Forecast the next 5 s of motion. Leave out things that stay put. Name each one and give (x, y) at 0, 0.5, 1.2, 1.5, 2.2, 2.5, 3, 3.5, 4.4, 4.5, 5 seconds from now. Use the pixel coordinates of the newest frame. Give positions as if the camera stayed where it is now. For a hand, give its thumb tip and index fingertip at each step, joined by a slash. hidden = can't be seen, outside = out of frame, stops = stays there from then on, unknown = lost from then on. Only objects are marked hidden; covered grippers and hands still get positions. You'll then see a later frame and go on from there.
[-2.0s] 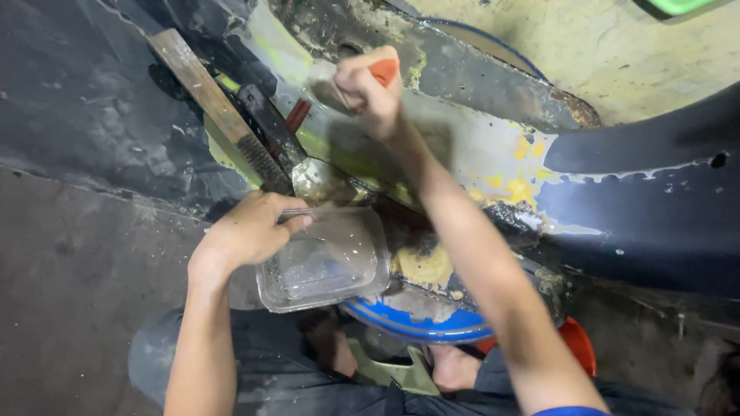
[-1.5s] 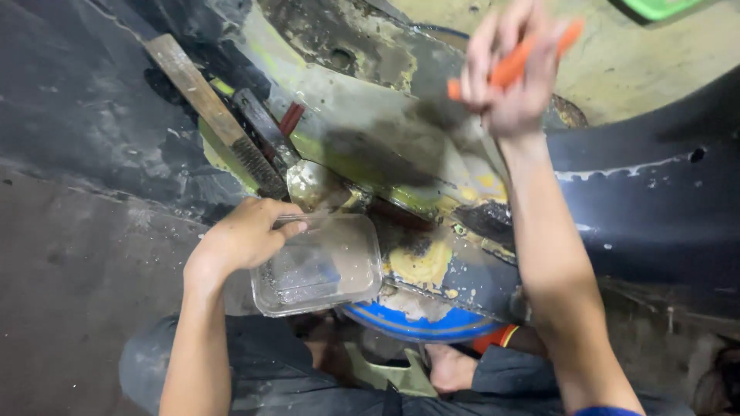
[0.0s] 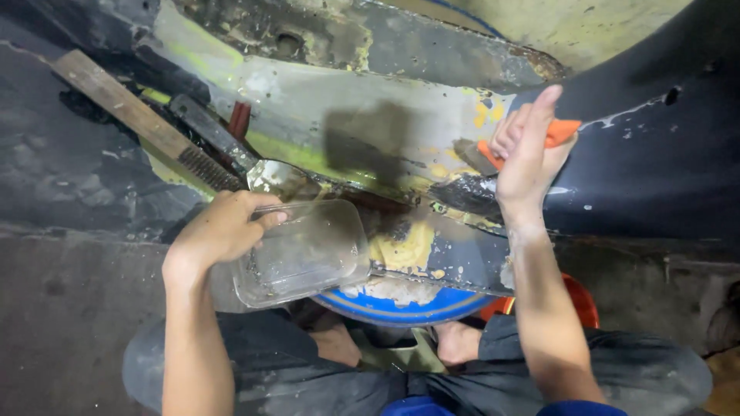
orange-handled paintbrush: (518, 143) (427, 135) (274, 127) (252, 106) (386, 152) (465, 184) (542, 228) (464, 207) (506, 242) (493, 236) (463, 198)
clear plastic container: (301, 252) (279, 262) (269, 264) (274, 260) (278, 265) (285, 262) (317, 247) (256, 257) (244, 266) (246, 267) (262, 260)
left hand: (282, 216)/(287, 212) (259, 225)/(268, 223) (248, 229)/(254, 236) (255, 226)/(261, 233) (254, 232)/(266, 226) (266, 225)/(276, 217) (308, 210)/(311, 214) (247, 211)/(263, 204) (240, 223)/(254, 220) (243, 222)/(255, 220) (257, 219)/(268, 211)
right hand: (563, 92)/(519, 153) (460, 90)/(427, 134) (274, 129)/(277, 152) (231, 105)/(252, 128) (366, 159)/(387, 186) (464, 188)/(481, 204) (533, 229)/(540, 239) (472, 196)/(478, 212) (534, 228)/(521, 249) (512, 223)/(509, 245) (477, 188)/(481, 202)

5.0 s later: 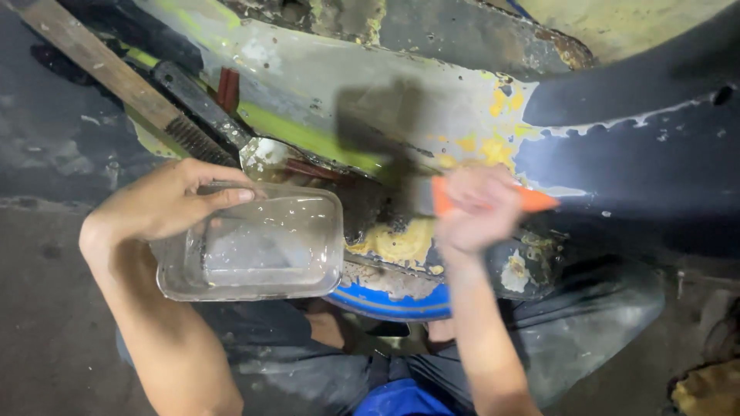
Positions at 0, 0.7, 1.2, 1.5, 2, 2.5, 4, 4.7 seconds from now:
orange-handled paintbrush: (472, 196) (554, 264) (445, 201) (429, 202) (526, 237) (462, 202) (562, 267) (414, 199)
clear plastic container: (251, 244) (264, 239) (245, 245) (246, 242) (254, 244) (263, 242) (264, 248) (259, 230)
left hand: (248, 200)/(262, 191) (269, 192)/(277, 193) (244, 194)/(256, 198) (245, 198)/(253, 189) (258, 197)/(267, 198) (268, 198)/(274, 195) (267, 205)/(277, 196) (257, 186)/(273, 180)
right hand: (488, 187)/(490, 202) (570, 261)/(564, 277) (455, 197)/(453, 212) (441, 196)/(441, 208) (544, 233)/(537, 252) (465, 196)/(449, 202) (582, 260)/(574, 275) (409, 194)/(415, 204)

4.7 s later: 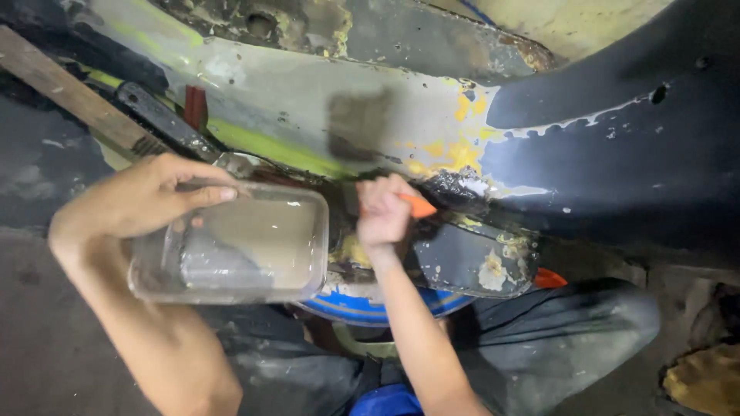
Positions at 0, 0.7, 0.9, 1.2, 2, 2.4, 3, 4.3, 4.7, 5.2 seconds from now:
orange-handled paintbrush: (387, 202) (502, 118) (435, 110) (530, 98) (420, 145) (397, 124) (504, 127) (472, 257) (529, 274) (497, 265)
clear plastic container: (231, 243) (232, 234) (230, 234) (224, 233) (225, 236) (223, 239) (223, 238) (351, 232) (404, 237) (400, 235)
left hand: (226, 199)/(243, 192) (235, 191)/(250, 189) (229, 189)/(244, 188) (223, 187)/(236, 182) (224, 190)/(240, 189) (223, 193)/(236, 198) (221, 193)/(234, 195) (345, 195)/(356, 188) (401, 198)/(389, 190) (355, 210)/(347, 197)
right hand: (382, 197)/(389, 207) (532, 93)/(520, 122) (458, 85)/(453, 114) (558, 76)/(549, 110) (408, 157)/(396, 166) (380, 136)/(395, 149) (486, 116)/(472, 140) (471, 257)/(462, 258) (518, 284)/(529, 283) (489, 270)/(494, 269)

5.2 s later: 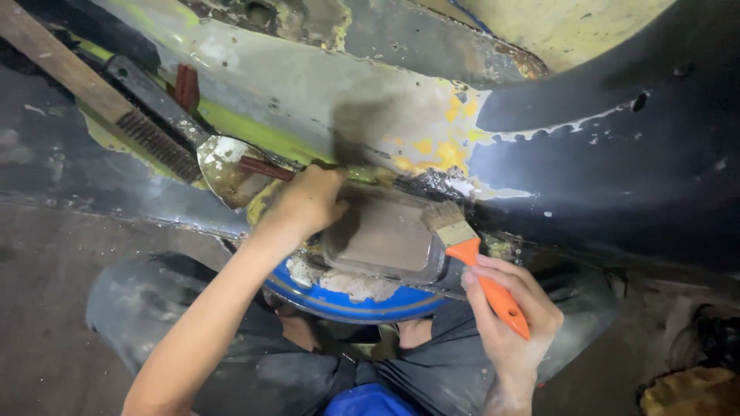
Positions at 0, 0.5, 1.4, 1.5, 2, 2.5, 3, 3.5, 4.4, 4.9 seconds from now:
orange-handled paintbrush: (476, 267) (506, 283) (467, 255) (457, 245) (464, 246) (467, 254) (469, 255) (468, 255) (479, 296) (332, 219)
clear plastic container: (385, 235) (387, 232) (382, 234) (382, 233) (390, 221) (390, 223) (392, 222) (393, 222) (415, 265) (415, 265)
dark red stick: (266, 169) (266, 169) (266, 169) (266, 169) (266, 169) (266, 169) (266, 169) (266, 169) (299, 182) hidden
left hand: (341, 207)/(334, 193) (327, 196)/(339, 190) (341, 215)/(322, 219) (335, 214)/(331, 209) (332, 201)/(335, 180) (333, 198)/(325, 189) (332, 197)/(330, 184) (332, 197)/(328, 183) (270, 190)/(297, 172) (282, 167)/(276, 163)
right hand: (468, 272)/(472, 271) (502, 292)/(507, 296) (434, 257)/(463, 263) (427, 250)/(456, 253) (445, 236)/(459, 257) (447, 240)/(462, 263) (447, 240)/(464, 263) (448, 241)/(462, 261) (483, 330)/(484, 266) (308, 231)/(323, 230)

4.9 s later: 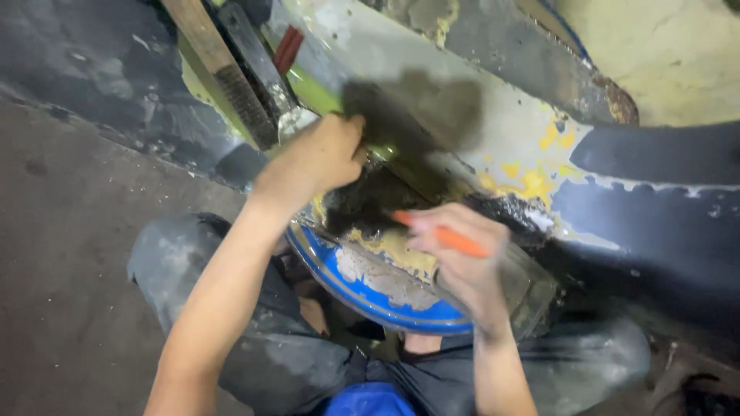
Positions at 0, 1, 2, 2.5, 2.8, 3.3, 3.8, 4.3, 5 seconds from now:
orange-handled paintbrush: (428, 230) (406, 266) (444, 284) (397, 252) (426, 255) (426, 238) (412, 245) (395, 218) (371, 191)
dark red stick: hidden hidden (326, 194) (313, 180) (329, 189) (337, 162) (343, 150) (325, 129) (297, 93)
left hand: (364, 156)/(353, 149) (325, 216)/(325, 198) (310, 218)/(309, 220) (294, 216)/(295, 207) (310, 202)/(308, 198) (331, 173)/(322, 170) (329, 175)/(330, 156) (314, 150)/(312, 113) (333, 128)/(286, 97)
right hand: (403, 237)/(412, 237) (400, 251)/(404, 289) (438, 269)/(433, 288) (389, 259)/(388, 252) (421, 241)/(412, 259) (415, 220)/(410, 241) (401, 236)/(389, 243) (386, 211)/(376, 207) (370, 185)/(358, 185)

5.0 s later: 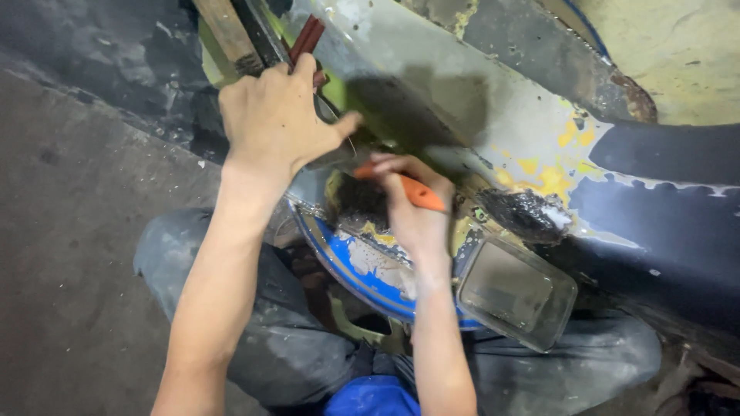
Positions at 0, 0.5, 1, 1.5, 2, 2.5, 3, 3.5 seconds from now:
orange-handled paintbrush: (391, 180) (364, 123) (373, 117) (414, 159) (424, 164) (438, 179) (451, 189) (502, 243)
black-handled putty knife: (289, 79) (272, 75) (269, 70) (265, 69) (270, 62) (286, 70) (292, 78) (307, 105)
dark red stick: (317, 80) (296, 68) (290, 62) (297, 61) (302, 60) (326, 72) (350, 95) hidden
left hand: (353, 116)/(305, 84) (287, 92)/(287, 77) (284, 82)/(277, 81) (293, 80)/(281, 78) (297, 80)/(285, 76) (315, 87)/(304, 76) (347, 117)/(332, 116) (388, 143)/(369, 117)
right hand: (390, 174)/(378, 174) (357, 108)/(343, 112) (365, 96)/(346, 99) (400, 129)/(400, 182) (433, 126)/(407, 173) (433, 155)/(417, 189) (439, 163)/(427, 182) (493, 243)/(489, 229)

